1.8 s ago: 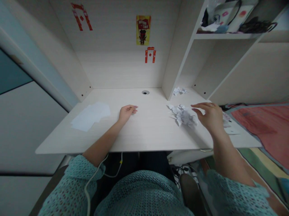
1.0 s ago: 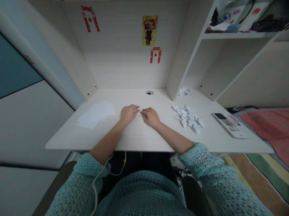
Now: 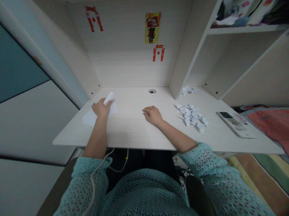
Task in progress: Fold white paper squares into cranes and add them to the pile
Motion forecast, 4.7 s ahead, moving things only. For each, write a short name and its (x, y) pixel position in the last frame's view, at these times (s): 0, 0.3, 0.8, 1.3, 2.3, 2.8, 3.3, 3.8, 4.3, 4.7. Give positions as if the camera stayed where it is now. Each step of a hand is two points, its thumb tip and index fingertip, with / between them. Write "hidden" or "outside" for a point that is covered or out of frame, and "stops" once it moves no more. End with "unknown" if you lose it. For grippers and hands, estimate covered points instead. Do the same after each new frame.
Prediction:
white paper square: (109, 99) (137, 104) (136, 104) (139, 108) (140, 109) (140, 108) (141, 107) (141, 108) (141, 109) (149, 104)
left hand: (113, 101)/(108, 100) (134, 101)/(137, 104) (129, 99)/(133, 100) (137, 107)/(136, 104) (140, 107)/(138, 106) (138, 106)/(137, 104) (139, 105)/(137, 101) (139, 106)/(138, 102) (140, 106)/(137, 100) (147, 101)/(144, 95)
right hand: (144, 113)/(143, 110) (141, 113)/(144, 100) (141, 114)/(141, 105) (146, 108)/(146, 106) (145, 108)/(145, 105) (145, 107)/(145, 104) (146, 107)/(145, 104) (146, 108)/(145, 104) (146, 106)/(148, 99) (148, 104)/(146, 106)

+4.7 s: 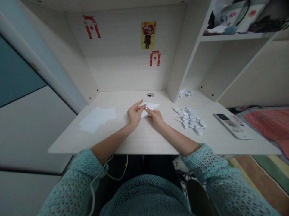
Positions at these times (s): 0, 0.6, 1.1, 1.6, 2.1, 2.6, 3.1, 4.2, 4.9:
left hand: (145, 106)/(142, 100) (141, 105)/(136, 100) (140, 104)/(135, 100) (145, 106)/(143, 104) (146, 109)/(146, 111) (147, 109)/(145, 112) (146, 109)/(144, 112) (146, 109)/(145, 110) (140, 105)/(140, 105)
right hand: (146, 108)/(145, 110) (145, 109)/(146, 114) (144, 110)/(145, 115) (147, 108)/(148, 114) (148, 108)/(148, 113) (155, 102)/(155, 107) (158, 102)/(156, 107) (149, 108)/(149, 110) (146, 110)/(149, 114)

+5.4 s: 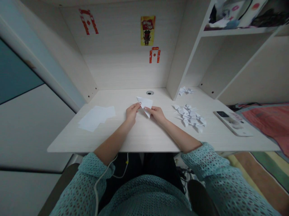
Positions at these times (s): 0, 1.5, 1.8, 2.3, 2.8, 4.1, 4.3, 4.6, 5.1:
white paper square: (145, 104) (144, 105) (144, 105) (143, 109) (146, 105) (143, 104) (144, 104) (141, 105) (140, 106)
left hand: (140, 104)/(140, 104) (133, 102)/(133, 106) (131, 103)/(133, 106) (131, 102)/(133, 106) (143, 104)/(146, 107) (137, 102)/(137, 106) (138, 102)/(138, 104) (134, 103)/(135, 105) (133, 104)/(133, 107)
right hand: (146, 109)/(145, 111) (145, 109)/(146, 114) (144, 109)/(146, 114) (149, 105)/(147, 106) (152, 103)/(151, 104) (155, 104)/(153, 101) (154, 105)/(150, 101) (152, 108)/(148, 101) (146, 114)/(144, 108)

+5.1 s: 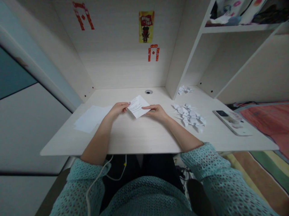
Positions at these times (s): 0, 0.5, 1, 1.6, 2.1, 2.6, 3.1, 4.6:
left hand: (131, 104)/(132, 107) (133, 108)/(133, 111) (140, 105)/(138, 100) (140, 105)/(139, 100) (141, 106)/(139, 102) (138, 104)/(137, 101) (139, 104)/(138, 102) (144, 107)/(143, 111)
right hand: (145, 115)/(143, 108) (149, 105)/(148, 105) (148, 105)/(148, 104) (147, 106)/(146, 102) (148, 107)/(145, 103) (147, 105)/(147, 103) (144, 108)/(146, 112) (154, 100)/(153, 104)

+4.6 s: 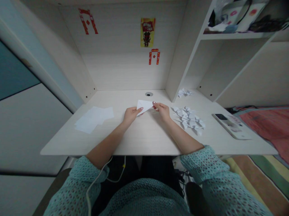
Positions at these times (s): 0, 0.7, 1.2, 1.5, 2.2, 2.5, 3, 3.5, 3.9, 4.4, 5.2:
left hand: (145, 108)/(143, 113) (142, 110)/(139, 112) (141, 107)/(135, 101) (143, 109)/(142, 108) (132, 103)/(133, 105) (130, 103)/(131, 108) (128, 102)/(131, 107) (125, 101)/(130, 102) (139, 105)/(139, 109) (130, 101)/(132, 105) (136, 103)/(139, 107)
right hand: (154, 102)/(154, 106) (148, 108)/(148, 106) (146, 109)/(147, 113) (146, 109)/(146, 112) (141, 115)/(142, 119) (140, 115)/(142, 119) (140, 115)/(142, 119) (144, 112)/(145, 116) (142, 113)/(143, 117) (145, 110)/(143, 114) (145, 110)/(146, 111)

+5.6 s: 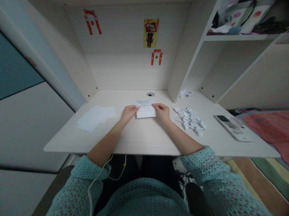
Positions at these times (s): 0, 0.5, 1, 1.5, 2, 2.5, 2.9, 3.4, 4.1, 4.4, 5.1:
white paper square: (145, 109) (145, 106) (142, 104) (147, 104) (145, 105) (143, 109) (144, 110) (144, 111) (144, 110) stops
left hand: (140, 108)/(140, 109) (138, 106)/(139, 106) (134, 106)/(135, 105) (138, 103)/(143, 106) (142, 107)/(140, 105) (144, 108)/(142, 100) (143, 108)/(144, 104) (144, 108)/(144, 105) (143, 107)/(142, 103) (142, 107)/(141, 103) (141, 106)/(140, 103)
right hand: (153, 104)/(153, 106) (153, 105)/(152, 104) (149, 108)/(149, 106) (154, 104)/(154, 107) (152, 106)/(153, 106) (147, 109)/(150, 105) (148, 108)/(150, 103) (149, 108)/(148, 104) (144, 111)/(145, 113) stops

